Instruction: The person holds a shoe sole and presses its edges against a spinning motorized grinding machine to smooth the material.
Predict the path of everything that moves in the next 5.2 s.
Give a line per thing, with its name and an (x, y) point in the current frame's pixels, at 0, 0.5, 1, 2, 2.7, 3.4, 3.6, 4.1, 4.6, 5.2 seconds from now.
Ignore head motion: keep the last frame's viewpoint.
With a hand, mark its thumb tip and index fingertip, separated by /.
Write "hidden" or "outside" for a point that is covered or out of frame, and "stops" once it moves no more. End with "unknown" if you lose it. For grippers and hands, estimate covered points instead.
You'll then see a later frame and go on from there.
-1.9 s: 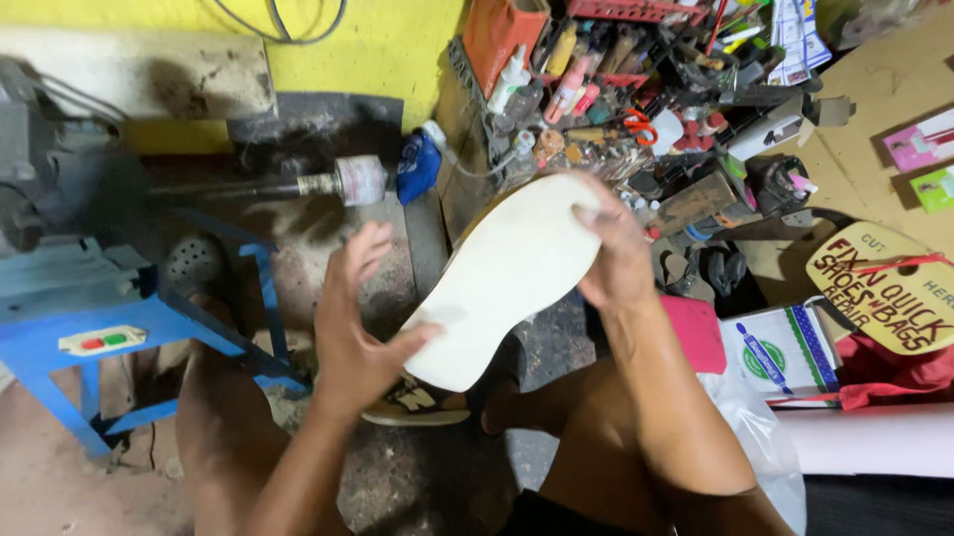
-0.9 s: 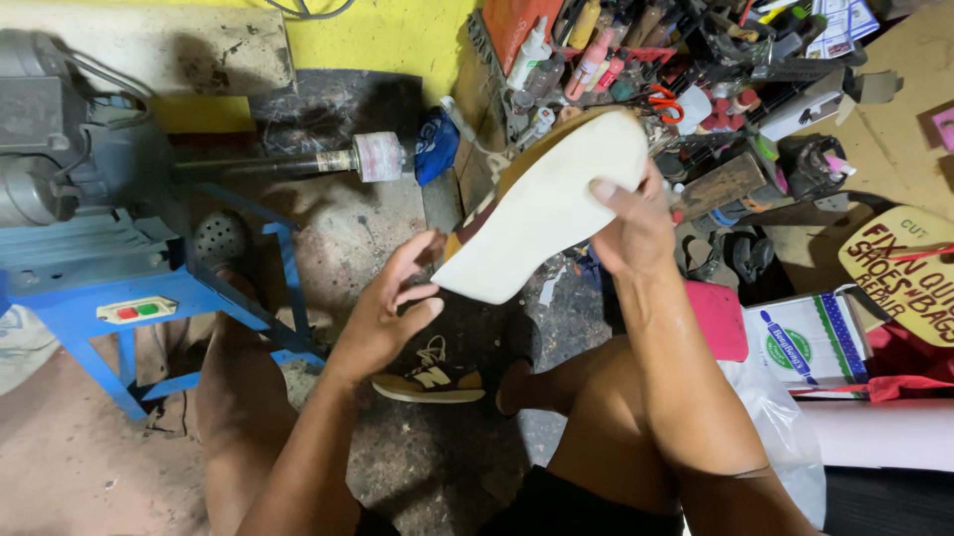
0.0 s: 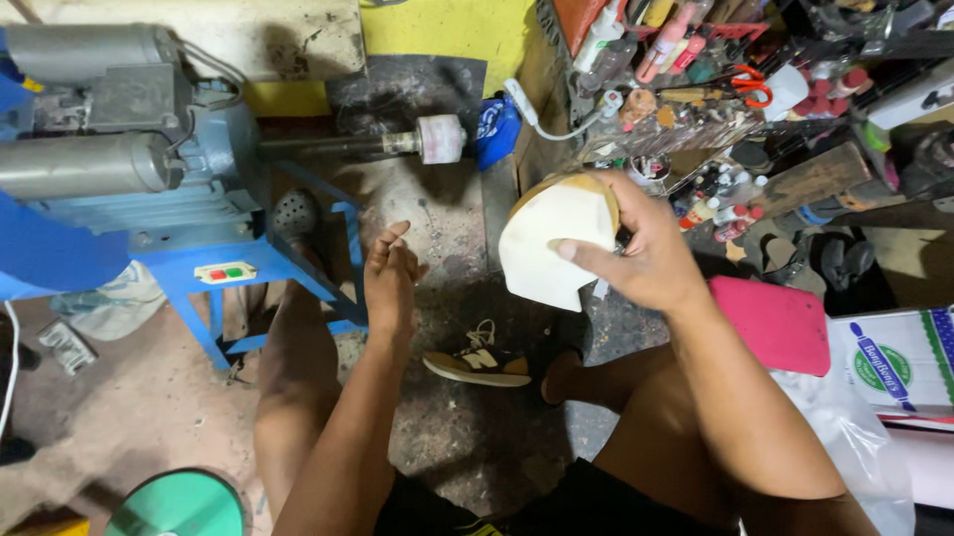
multicolored sneaker with white sole: (555, 238) (547, 237) (537, 260) (557, 206) (615, 193) (561, 232) (576, 237) (553, 199) (507, 228) (499, 234)
left hand: (400, 239)/(409, 226) (441, 237)/(433, 216) (526, 274)/(530, 236) (388, 231)/(406, 256) (408, 235)/(424, 256) (463, 247)/(479, 214) (527, 340)/(510, 228) (416, 232)/(469, 208) (365, 224)/(441, 213) (372, 230)/(444, 210)
right hand: (562, 249)/(568, 187) (552, 265)/(556, 199) (534, 292)/(527, 230) (525, 271)/(535, 222) (565, 264)/(567, 270) (638, 164)/(615, 135) (660, 138)/(623, 128) (657, 151)/(627, 109) (577, 266)/(600, 175) (553, 272)/(566, 189)

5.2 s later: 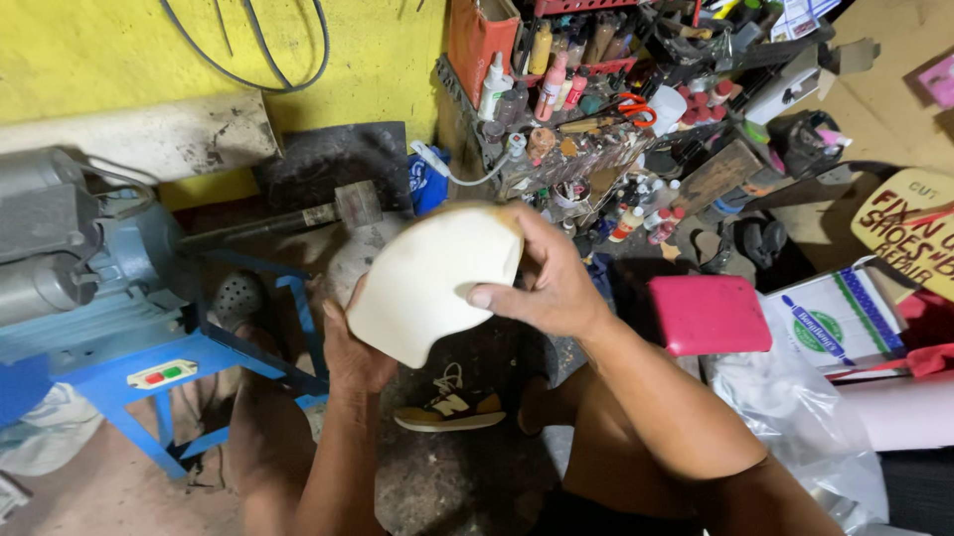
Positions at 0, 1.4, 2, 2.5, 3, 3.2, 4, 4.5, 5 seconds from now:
multicolored sneaker with white sole: (432, 278) (470, 334) (445, 325) (453, 333) (423, 291) (412, 285) (469, 320) (395, 313) (406, 296)
left hand: (316, 297)/(384, 266) (448, 368)/(440, 309) (439, 373)/(404, 290) (431, 363)/(452, 343) (429, 348)/(356, 283) (417, 338)/(328, 283) (442, 363)/(447, 315) (386, 318)/(407, 304) (209, 372)/(228, 372)
right hand: (476, 302)/(474, 228) (440, 307)/(451, 236) (437, 377)/(425, 262) (420, 341)/(445, 237) (450, 305)/(433, 221) (453, 276)/(441, 232) (475, 208)/(471, 217) (412, 352)/(435, 278) (422, 334)/(423, 260)

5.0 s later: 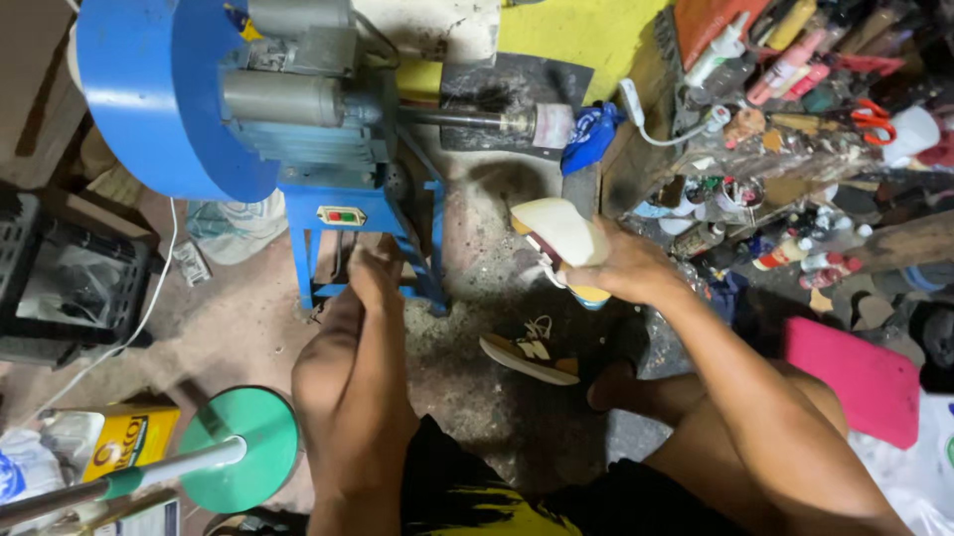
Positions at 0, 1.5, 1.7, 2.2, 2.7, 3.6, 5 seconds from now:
multicolored sneaker with white sole: (560, 241) (526, 257) (529, 275) (575, 291) (587, 266) (612, 248) (596, 218)
left hand: (360, 242)/(374, 249) (484, 236)/(506, 236) (488, 242)/(507, 239) (544, 281)/(564, 265) (408, 241)/(432, 252) (556, 306)/(539, 246) (479, 247)/(487, 249)
right hand: (565, 282)/(588, 213) (528, 330)/(569, 235) (543, 323)/(568, 249) (602, 260)/(589, 229) (615, 236)/(611, 207) (669, 243)/(657, 207) (692, 198)/(679, 164)

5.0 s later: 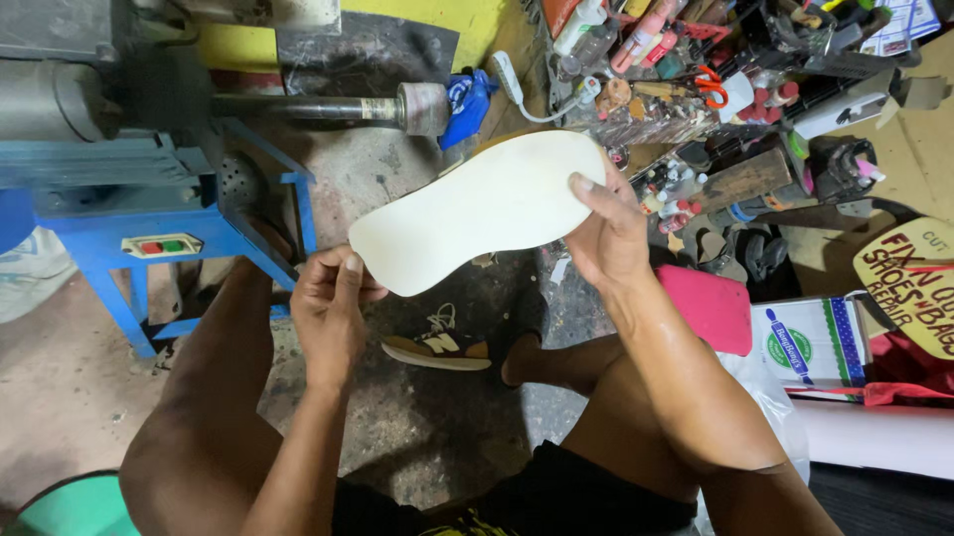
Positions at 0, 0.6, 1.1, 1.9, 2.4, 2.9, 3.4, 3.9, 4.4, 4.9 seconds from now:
multicolored sneaker with white sole: (480, 208) (532, 205) (522, 230) (500, 279) (532, 218) (576, 217) (583, 226) (558, 231) (555, 234) (547, 267)
left hand: (350, 257)/(362, 255) (401, 272)/(400, 249) (388, 256)/(384, 238) (435, 272)/(441, 264) (420, 261)/(425, 243) (443, 278)/(446, 258) (451, 293)/(451, 269) (428, 282)/(431, 269) (445, 300)/(446, 264) (487, 340)/(485, 267)
right hand: (577, 182)/(557, 141) (661, 172)/(625, 130) (636, 250)/(621, 190) (537, 371)/(567, 236) (650, 198)/(608, 132) (738, 163)/(677, 116) (748, 169)/(700, 143) (702, 189)/(663, 156) (679, 169)/(643, 153) (616, 171)/(577, 170)

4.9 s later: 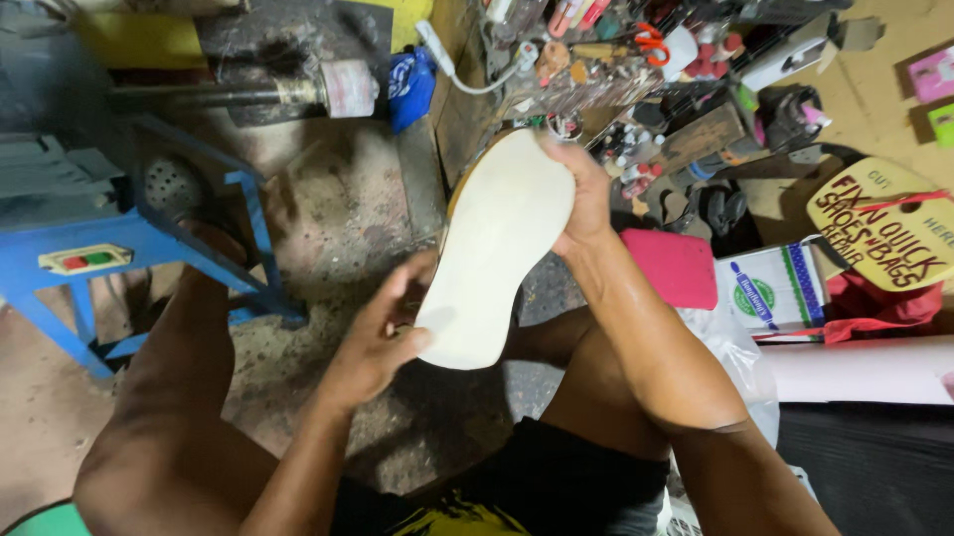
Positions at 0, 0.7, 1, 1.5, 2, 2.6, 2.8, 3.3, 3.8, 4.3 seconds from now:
multicolored sneaker with white sole: (493, 249) (361, 246) (343, 237) (369, 233) (367, 233) (372, 229) (379, 212) (383, 196) (385, 174) (378, 166)
left hand: (436, 331)/(430, 256) (330, 253)/(359, 245) (313, 248)/(345, 242) (208, 264)/(213, 261) (128, 263)/(154, 267) (110, 251)/(144, 266) (220, 262)/(236, 253) (352, 200)/(380, 199) (357, 176)/(380, 171) (339, 158)/(377, 166)
right hand: (552, 143)/(515, 146) (393, 299)/(405, 224) (357, 317)/(378, 214) (384, 262)/(374, 234) (386, 267)/(376, 236) (387, 268)/(376, 237) (384, 257)/(381, 224) (376, 245)/(382, 206) (363, 190)/(387, 163) (355, 177)/(369, 163)

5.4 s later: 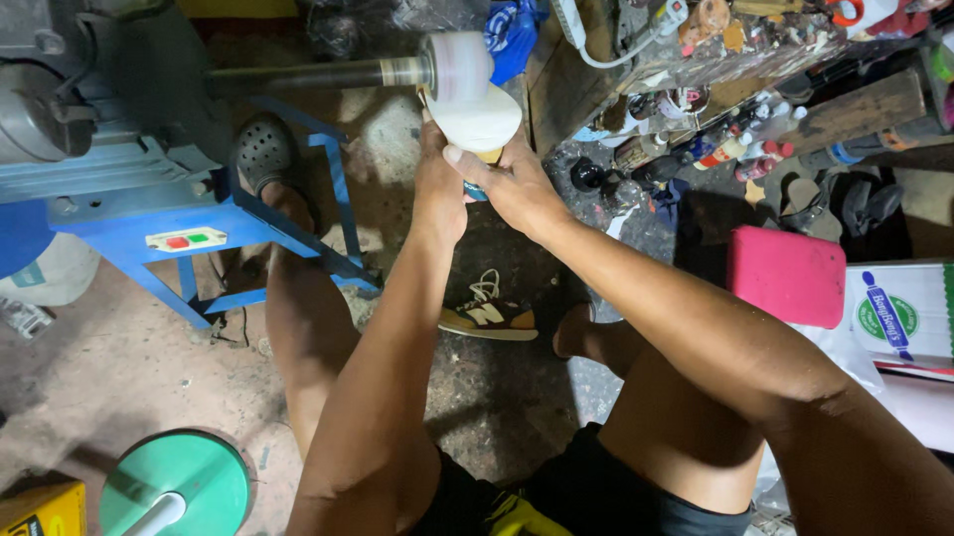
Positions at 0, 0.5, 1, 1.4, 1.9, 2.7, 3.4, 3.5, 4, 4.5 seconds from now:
multicolored sneaker with white sole: (474, 119) (455, 115) (446, 112) (441, 117) (475, 115) (490, 115) (481, 126) (476, 122) (482, 125) (493, 117)
left hand: (433, 121)/(457, 111) (409, 112)/(440, 106) (405, 115)/(432, 109) (400, 119)/(426, 108) (435, 110)/(457, 106) (449, 114)/(453, 96) (428, 130)/(463, 119) (425, 121)/(461, 112) (435, 125)/(460, 110) (444, 116)/(469, 100)
right hand: (454, 154)/(458, 125) (434, 142)/(452, 109) (428, 142)/(439, 112) (429, 154)/(444, 117) (452, 134)/(475, 103) (475, 147)/(488, 107) (492, 144)/(490, 128) (486, 135)/(482, 122) (495, 147)/(487, 126) (506, 138)/(501, 113)

